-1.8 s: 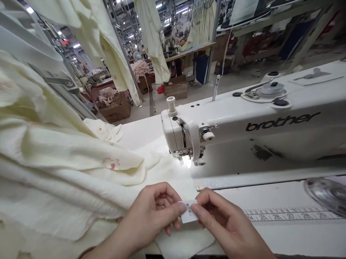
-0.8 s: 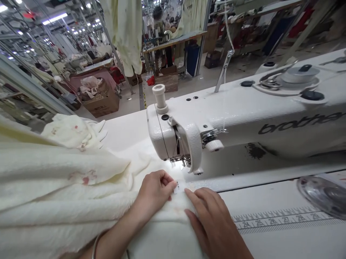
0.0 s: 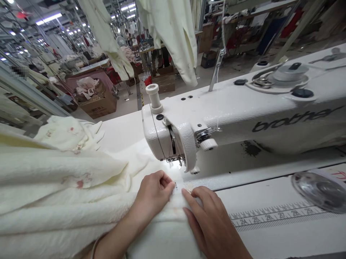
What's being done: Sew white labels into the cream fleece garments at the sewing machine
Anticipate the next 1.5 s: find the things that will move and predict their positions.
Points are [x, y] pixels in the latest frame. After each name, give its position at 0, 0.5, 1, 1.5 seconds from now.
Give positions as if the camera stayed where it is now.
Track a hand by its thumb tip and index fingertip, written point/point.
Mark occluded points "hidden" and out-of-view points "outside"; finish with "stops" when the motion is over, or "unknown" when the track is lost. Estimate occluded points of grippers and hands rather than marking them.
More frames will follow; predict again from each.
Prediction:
small white printed label: [178, 188] [180, 189] [178, 187] [172, 168]
cream fleece garment: [84, 196] [77, 198] [79, 195] [79, 187]
left hand: [173, 182]/[172, 186] [173, 224]/[181, 195] [173, 221]/[180, 193] [167, 201]/[174, 178]
right hand: [191, 207]/[182, 190] [193, 206]/[182, 191] [193, 199]/[182, 185] unknown

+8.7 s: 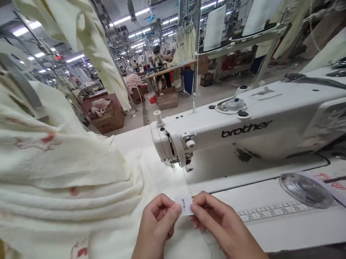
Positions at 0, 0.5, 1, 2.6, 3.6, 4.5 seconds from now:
small white printed label: [185, 206] [179, 195] [185, 191] [186, 191] [176, 173] [174, 170]
cream fleece garment: [84, 189] [92, 189] [100, 183] [98, 185] [96, 180] [99, 178]
left hand: [181, 201]/[173, 213] [177, 189]/[173, 195] [181, 186]/[180, 190] [179, 219]/[186, 197] [170, 200]/[175, 181] [168, 196]/[173, 178]
right hand: [194, 200]/[194, 213] [191, 212]/[187, 209] [197, 208]/[195, 210] [195, 209]/[188, 194] unknown

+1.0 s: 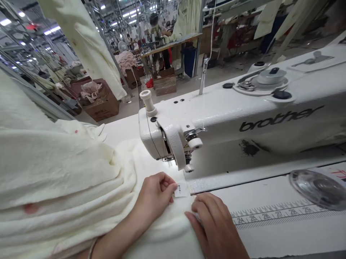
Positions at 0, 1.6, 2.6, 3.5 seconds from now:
small white printed label: [181, 190] [181, 189] [171, 169] [169, 166]
cream fleece garment: [73, 191] [72, 191] [73, 183] [74, 182]
left hand: [176, 184]/[174, 188] [173, 219]/[181, 195] [163, 198]/[169, 178] [161, 194]/[167, 174]
right hand: [193, 210]/[190, 211] [191, 211]/[184, 193] unknown

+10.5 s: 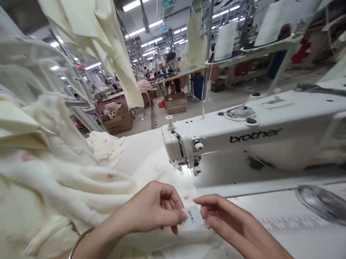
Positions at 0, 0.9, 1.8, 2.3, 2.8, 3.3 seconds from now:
small white printed label: [192, 217] [185, 187] [188, 188] [189, 188] [190, 189] [183, 176]
cream fleece garment: [89, 191] [107, 193] [113, 191] [112, 192] [111, 191] [112, 188]
left hand: [195, 226]/[182, 220] [180, 183]/[178, 189] [182, 186]/[182, 187] [174, 206]/[189, 193] [175, 209]/[191, 194] [172, 198]/[183, 182]

